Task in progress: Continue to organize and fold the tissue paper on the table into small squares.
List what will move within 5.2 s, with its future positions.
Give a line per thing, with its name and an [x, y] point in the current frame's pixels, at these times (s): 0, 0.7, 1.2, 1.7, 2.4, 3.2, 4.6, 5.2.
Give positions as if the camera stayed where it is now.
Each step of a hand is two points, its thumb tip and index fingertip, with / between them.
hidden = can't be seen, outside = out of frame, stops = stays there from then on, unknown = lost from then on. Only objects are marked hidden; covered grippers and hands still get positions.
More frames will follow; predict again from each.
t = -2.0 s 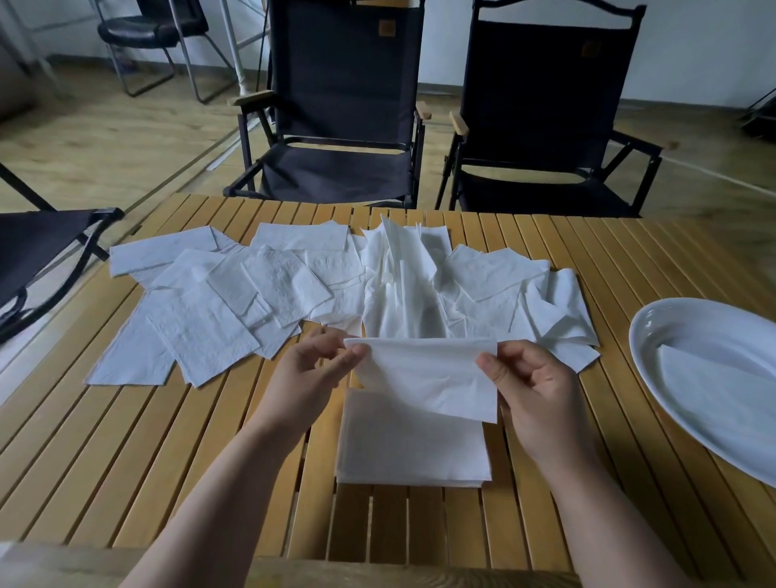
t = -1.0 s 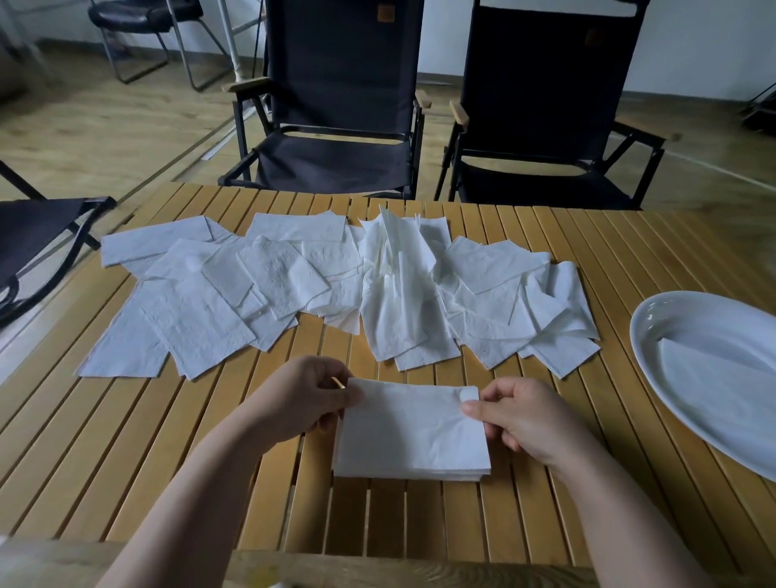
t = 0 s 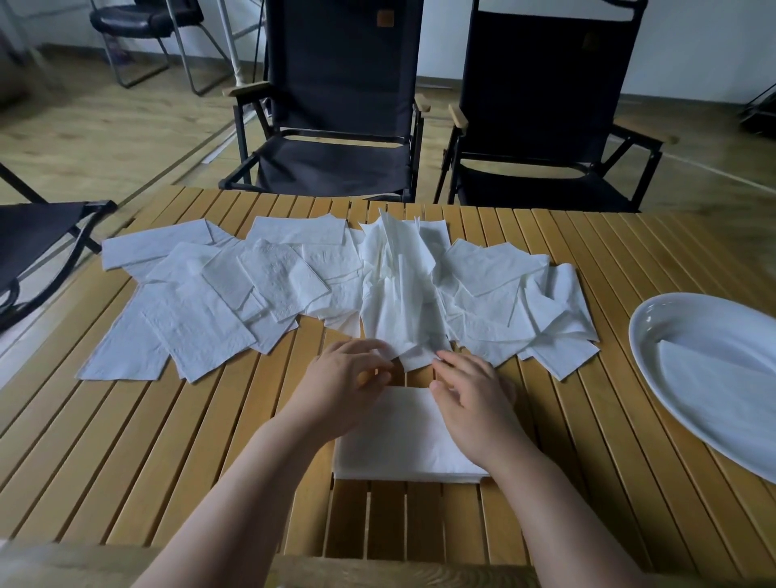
white tissue sheet: [424, 350] [431, 365] [436, 363] [410, 358] [414, 406] [414, 429] [405, 426] [405, 426]
white tissue sheet: [392, 318] [392, 318] [392, 318] [392, 318] [392, 318] [392, 318] [394, 332] [377, 339]
left hand: [386, 370]/[395, 366] [391, 369]/[398, 342] [391, 360]/[395, 359] [368, 347]/[379, 357] [365, 372]/[365, 396] [378, 407]/[348, 421] [385, 356]/[394, 340] [340, 322]/[352, 311]
right hand: [434, 375]/[428, 354] [464, 354]/[447, 355] [476, 345]/[476, 350] [461, 354]/[464, 344] [463, 384]/[479, 404] [460, 412]/[478, 426] [431, 383]/[431, 347] [403, 380]/[404, 349]

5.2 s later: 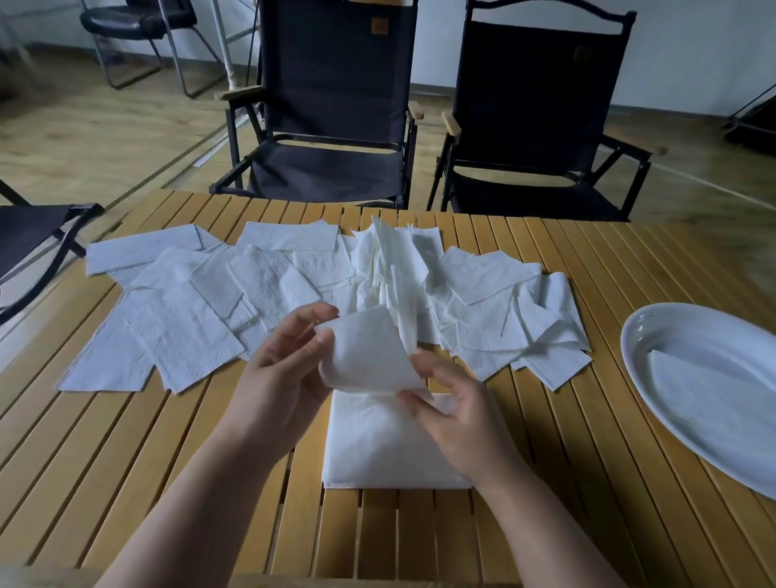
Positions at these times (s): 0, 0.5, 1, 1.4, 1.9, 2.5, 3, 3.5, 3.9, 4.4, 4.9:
white tissue sheet: [369, 353] [382, 344] [399, 388] [410, 426] [405, 437] [405, 445] stops
white tissue sheet: [485, 363] [485, 363] [485, 363] [485, 363] [485, 363] [485, 363] [485, 363] [475, 348] [462, 327] [419, 351] [416, 396]
left hand: [330, 333]/[344, 323] [303, 316]/[332, 318] [341, 370]/[352, 382] [356, 412]/[347, 434] [353, 426]/[329, 448] [410, 347]/[410, 348] [460, 343]/[461, 336] [444, 346]/[447, 340] [429, 354]/[425, 309] [381, 358]/[378, 359] [374, 371]/[368, 387]
right hand: [396, 392]/[397, 361] [444, 361]/[442, 361] [457, 362]/[459, 367] [456, 389]/[464, 392] [450, 413]/[469, 420] [518, 367]/[528, 350] [487, 376]/[495, 360] [487, 358]/[488, 359] [491, 343]/[482, 341] [502, 340]/[482, 352] [463, 372]/[462, 377]

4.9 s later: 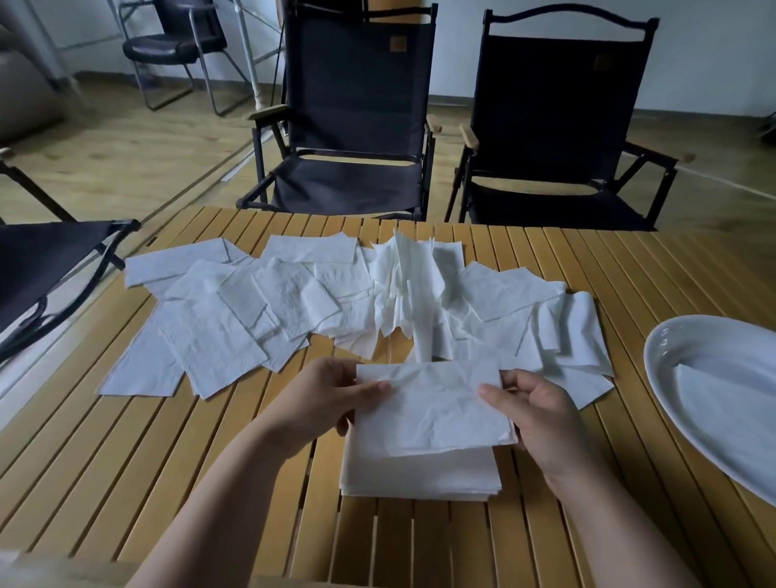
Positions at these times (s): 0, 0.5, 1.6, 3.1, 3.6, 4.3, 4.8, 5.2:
white tissue sheet: [432, 407] [421, 440] stops
white tissue sheet: [422, 330] [422, 330] [422, 330] [406, 360] [431, 368] [467, 415] [431, 374] [431, 406]
left hand: [391, 382]/[385, 397] [386, 414]/[367, 425] [396, 375]/[377, 364] [380, 356]/[386, 338] [391, 374]/[391, 315] [416, 386]/[418, 376] [394, 363]/[394, 336] [375, 385]/[383, 337]
right hand: [479, 384]/[478, 389] [464, 420]/[495, 442] [480, 395]/[503, 410] [456, 393]/[457, 396] [473, 385]/[469, 388] [491, 393]/[485, 400] [472, 385]/[463, 383] [486, 400]/[484, 433]

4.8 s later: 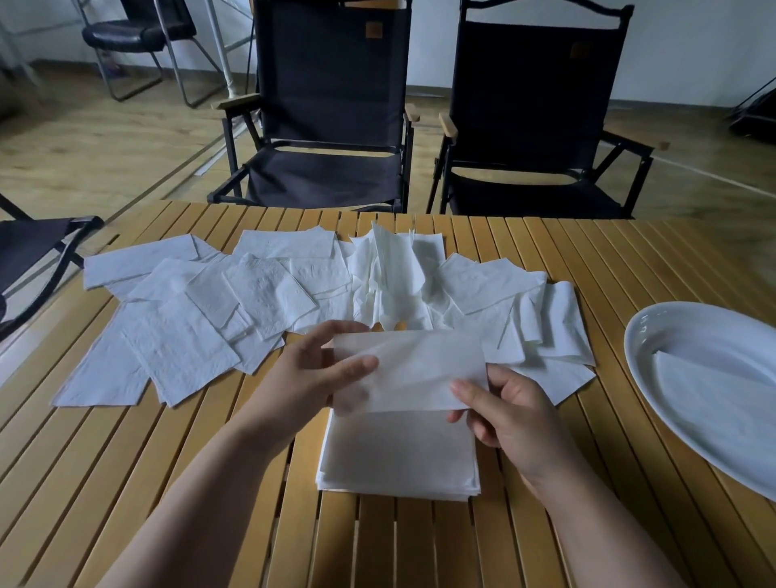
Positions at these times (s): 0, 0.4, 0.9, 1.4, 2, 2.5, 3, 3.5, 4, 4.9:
white tissue sheet: [409, 372] [409, 406] [401, 439] [387, 452] [387, 452] [387, 452] [387, 452] [387, 452] [387, 452] hidden
white tissue sheet: [178, 349] [178, 349] [178, 349] [178, 349] [178, 349] [156, 346] [220, 381] [377, 381] [410, 408] [399, 439]
left hand: [370, 362]/[371, 333] [353, 384]/[360, 334] [351, 415]/[355, 374] [281, 381]/[235, 300] [167, 386]/[172, 338] [175, 375]/[184, 371] [212, 401]/[216, 383] [329, 357]/[329, 358] [370, 398]/[367, 398] [360, 412]/[346, 418]
right hand: [452, 381]/[443, 380] [467, 396]/[466, 430] [456, 435]/[489, 470] [362, 410]/[388, 358] [201, 372]/[224, 358] [220, 357]/[220, 358] [251, 381]/[247, 375] [437, 373]/[438, 369] [465, 395]/[462, 398] [458, 418]/[471, 433]

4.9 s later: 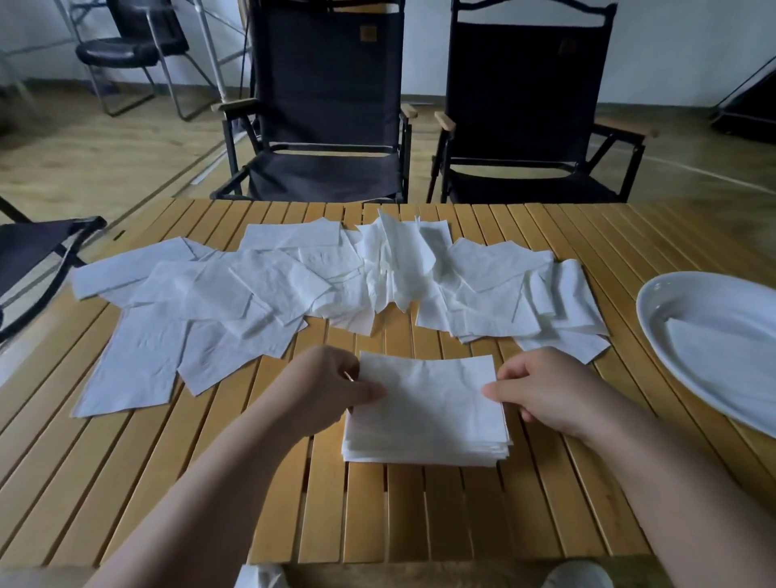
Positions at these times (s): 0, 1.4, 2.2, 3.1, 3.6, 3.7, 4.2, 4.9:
white tissue sheet: [427, 401] [436, 422] [436, 422] hidden hidden hidden hidden hidden
white tissue sheet: [572, 346] [530, 346] [443, 354] [424, 411] [439, 425] stops
white tissue sheet: [497, 324] [497, 324] [497, 324] [497, 324] [497, 324] [497, 324] [504, 321] [460, 317]
left hand: [383, 382]/[369, 389] [421, 351]/[415, 320] [400, 329]/[410, 340] [396, 390]/[376, 376] [462, 339]/[455, 314] [469, 342]/[465, 317] [475, 325]/[476, 321] [417, 290]/[434, 297]
right hand: [482, 384]/[496, 396] [538, 327]/[549, 331] [497, 321]/[496, 307] [470, 383]/[476, 371] [542, 334]/[550, 336] [535, 333]/[543, 341] [524, 323]/[524, 329] [521, 300]/[517, 275]

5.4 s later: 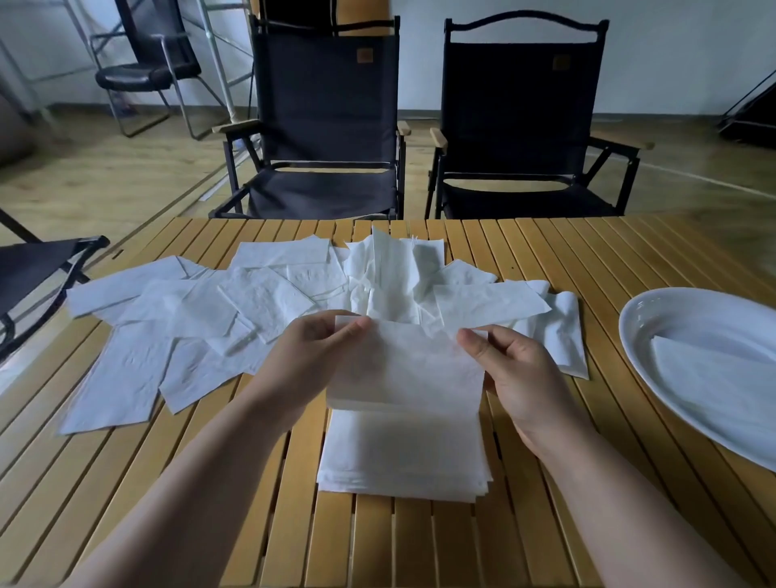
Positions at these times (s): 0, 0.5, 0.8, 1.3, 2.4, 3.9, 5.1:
white tissue sheet: [406, 367] [408, 429] [405, 435] [429, 436] [429, 436] [429, 436] hidden
white tissue sheet: hidden [464, 347] [464, 347] [464, 347] [461, 357] [449, 325] [412, 430]
left hand: [363, 318]/[381, 331] [368, 384]/[365, 389] [372, 397]/[347, 404] [422, 362]/[414, 331] [444, 368]/[443, 369] [390, 300]/[404, 295] [365, 389]/[362, 394]
right hand: [459, 331]/[451, 341] [449, 387]/[459, 397] [441, 398]/[461, 405] [489, 361]/[501, 340] [486, 370]/[474, 347] [514, 315]/[507, 328] [478, 413]/[496, 436]

